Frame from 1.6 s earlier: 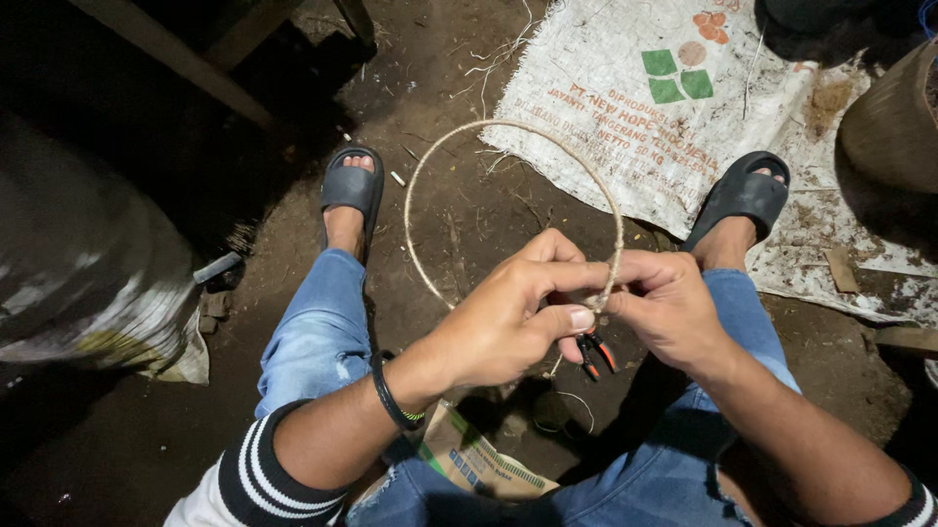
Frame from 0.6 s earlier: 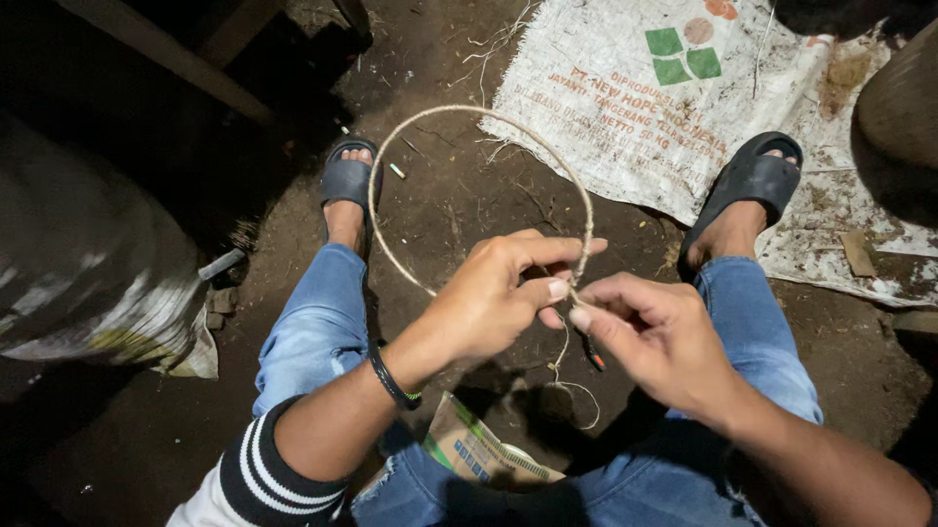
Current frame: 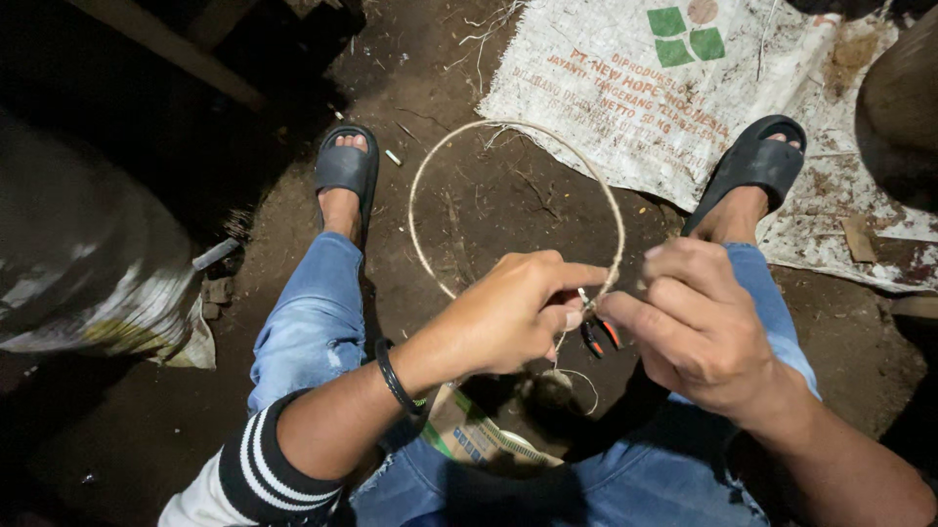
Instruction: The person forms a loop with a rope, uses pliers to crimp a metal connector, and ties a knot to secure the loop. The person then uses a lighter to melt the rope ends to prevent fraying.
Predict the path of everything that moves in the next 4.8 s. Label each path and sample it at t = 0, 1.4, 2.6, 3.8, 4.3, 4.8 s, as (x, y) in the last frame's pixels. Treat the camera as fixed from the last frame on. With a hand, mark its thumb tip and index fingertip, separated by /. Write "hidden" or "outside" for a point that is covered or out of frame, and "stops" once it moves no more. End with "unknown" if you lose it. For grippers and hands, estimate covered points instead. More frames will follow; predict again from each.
twine-wrapped hoop: (516, 224) (614, 305) (602, 368) (582, 368) stops
left hand: (575, 312)/(607, 284) (603, 335)/(613, 295) (565, 271)/(564, 279) (587, 300)/(589, 304) (584, 303)/(588, 290) (589, 323)/(600, 304)
right hand: (625, 315)/(607, 296) (606, 289)/(616, 297) (578, 324)/(606, 270) (610, 278)/(613, 283) (595, 279)/(600, 294) (585, 286)/(596, 297)

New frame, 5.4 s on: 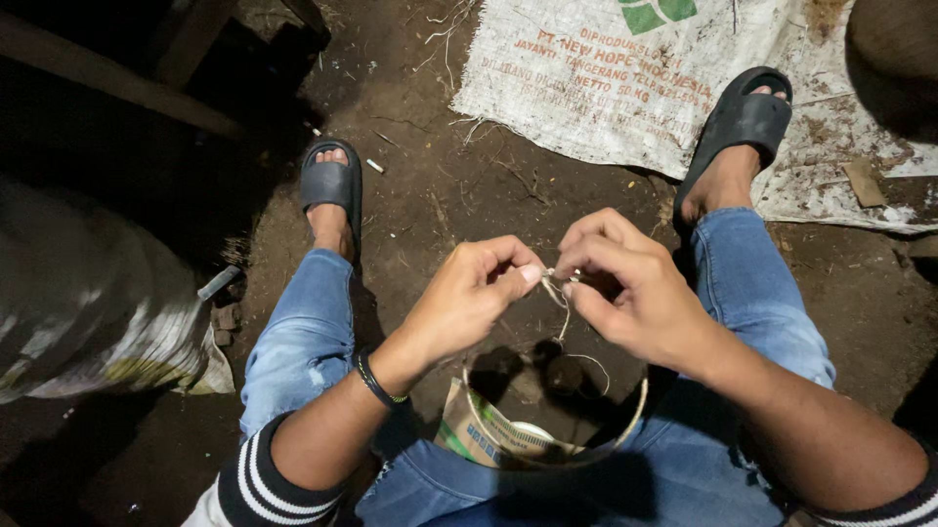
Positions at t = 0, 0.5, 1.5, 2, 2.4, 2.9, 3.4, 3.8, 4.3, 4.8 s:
twine-wrapped hoop: (555, 369) (554, 378) (552, 381) (540, 366) (533, 377) (541, 392) (562, 359) (562, 361) (560, 375) (557, 383)
left hand: (537, 273)/(534, 281) (540, 279)/(543, 292) (547, 309)/(548, 301) (535, 319)/(559, 287) (539, 316)/(548, 300) (530, 291)/(530, 285) (530, 259)/(521, 265) (532, 267)/(531, 268) (539, 278)/(540, 277) (551, 289)/(546, 289)
right hand: (569, 290)/(562, 272) (577, 296)/(557, 279) (558, 268)/(563, 279) (549, 300)/(563, 307) (542, 313)/(541, 322) (544, 278)/(543, 282) (541, 305)/(550, 270) (582, 298)/(556, 267) (572, 301)/(563, 278) (578, 270)/(571, 259)

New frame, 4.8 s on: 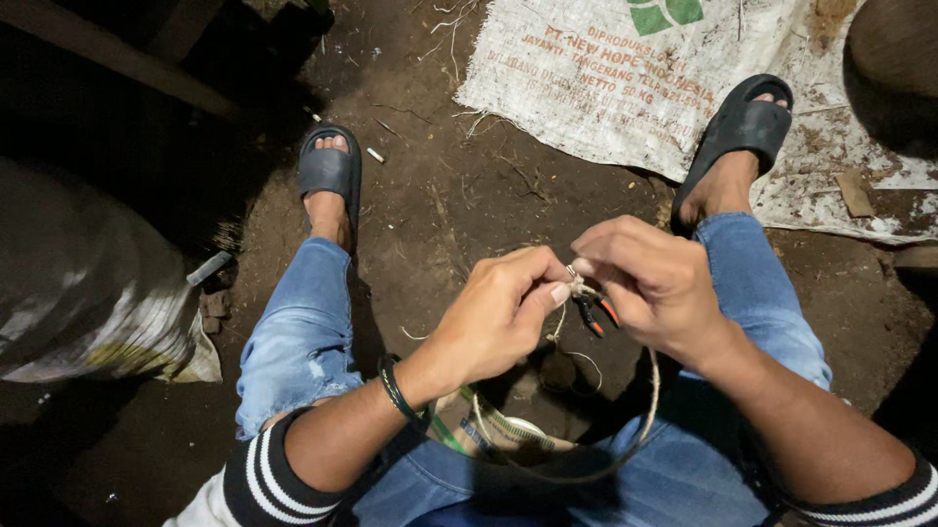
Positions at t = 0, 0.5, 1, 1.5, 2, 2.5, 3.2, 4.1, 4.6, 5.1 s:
twine-wrapped hoop: (566, 382) (566, 374) (566, 367) (565, 371) (543, 381) (561, 355) (561, 368) (550, 372) stops
left hand: (565, 286)/(560, 286) (573, 297)/(563, 292) (575, 308)/(583, 284) (571, 319)/(582, 286) (562, 305)/(558, 282) (535, 256)/(529, 260) (542, 263)/(542, 263) (560, 288)/(561, 275) (541, 265)/(538, 265) (536, 267)/(533, 275)
right hand: (592, 268)/(586, 257) (576, 258)/(577, 269) (564, 271)/(566, 283) (557, 283)/(563, 293) (553, 273)/(554, 284) (552, 308)/(574, 276) (596, 301)/(577, 271) (567, 271)/(569, 282) (563, 311)/(566, 277) (571, 300)/(569, 283)

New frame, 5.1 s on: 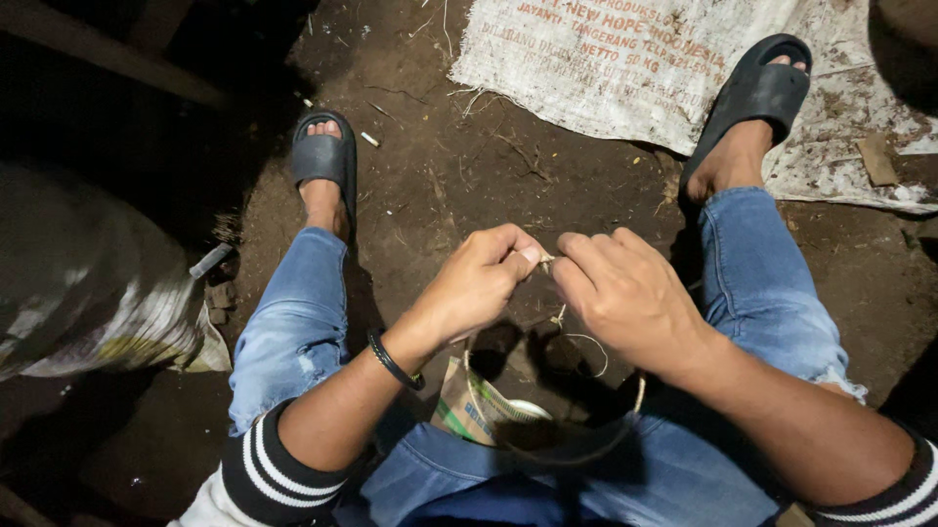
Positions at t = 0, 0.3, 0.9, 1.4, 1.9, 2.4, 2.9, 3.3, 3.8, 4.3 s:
twine-wrapped hoop: (554, 362) (557, 367) (557, 367) (557, 367) (549, 368) (565, 341) (567, 341) (570, 328) (576, 352) (569, 343)
left hand: (534, 252)/(531, 261) (541, 252)/(539, 261) (538, 253)/(535, 260) (537, 252)/(534, 261) (552, 268)/(546, 271) (562, 281)/(558, 260) (547, 310)/(573, 278) (559, 305)/(572, 283) (562, 293)/(565, 281) (562, 314)/(571, 294)
right hand: (570, 287)/(567, 270) (566, 284)/(568, 270) (585, 296)/(560, 267) (569, 294)/(554, 270) (583, 265)/(573, 252) (581, 249)/(583, 255) (575, 271)/(578, 286) (587, 269)/(587, 283) (609, 284)/(607, 289) (588, 275)/(590, 290)

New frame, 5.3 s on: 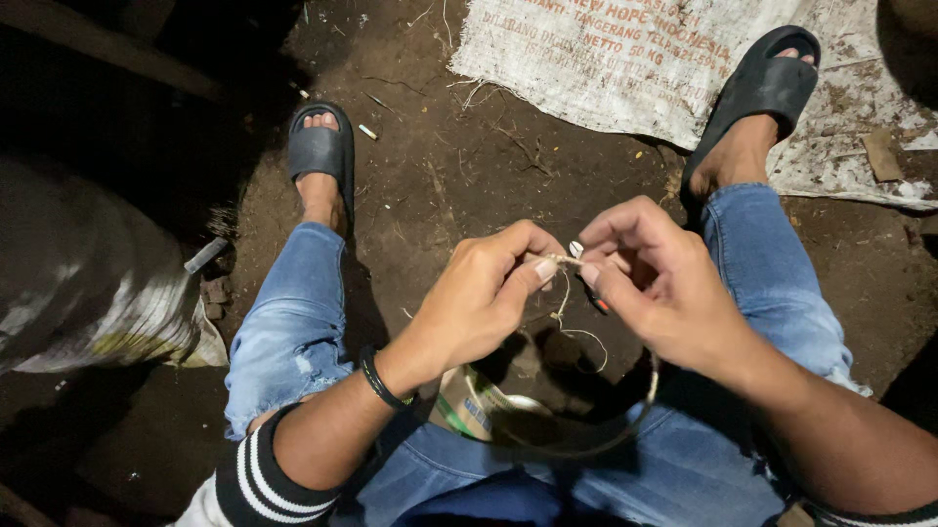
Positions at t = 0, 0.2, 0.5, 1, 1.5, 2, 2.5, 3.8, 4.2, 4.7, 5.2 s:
twine-wrapped hoop: (561, 357) (566, 355) (567, 343) (536, 318) (535, 325) (518, 253) (494, 241) (535, 263) (563, 263) (538, 277) (526, 282)
left hand: (549, 264)/(555, 257) (546, 264)/(553, 271) (546, 260)/(550, 282) (548, 277)/(552, 295) (554, 299)/(561, 309) (533, 281)/(540, 282) (478, 271)/(490, 268) (515, 293)/(529, 291) (574, 286)/(585, 286) (516, 305)/(533, 302) (501, 301)/(519, 300)
right hand: (586, 270)/(589, 244) (588, 273)/(594, 254) (587, 281)/(583, 264) (595, 282)/(575, 266) (601, 283)/(584, 280) (692, 241)/(701, 209) outside outside outside outside outside

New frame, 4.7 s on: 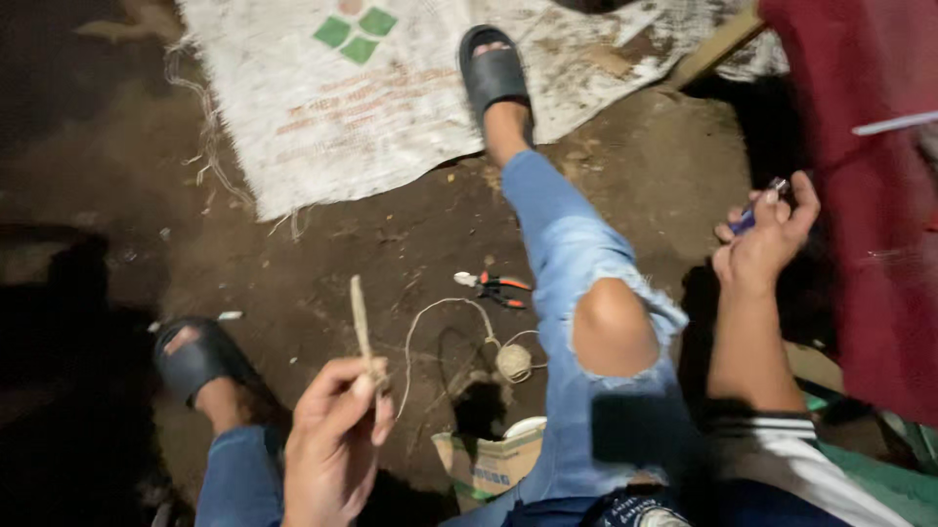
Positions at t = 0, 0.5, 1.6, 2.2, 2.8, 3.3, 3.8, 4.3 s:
blue lighter: (755, 211) (797, 193) (801, 183) (795, 178) (806, 181) (799, 183) stops
left hand: (361, 382)/(377, 367) (359, 384)/(375, 370) (363, 384)/(377, 369) (351, 372)/(359, 361) stops
right hand: (770, 192)/(790, 180) (824, 170)/(832, 176) (825, 161)/(829, 167) (813, 156)/(818, 160) stops

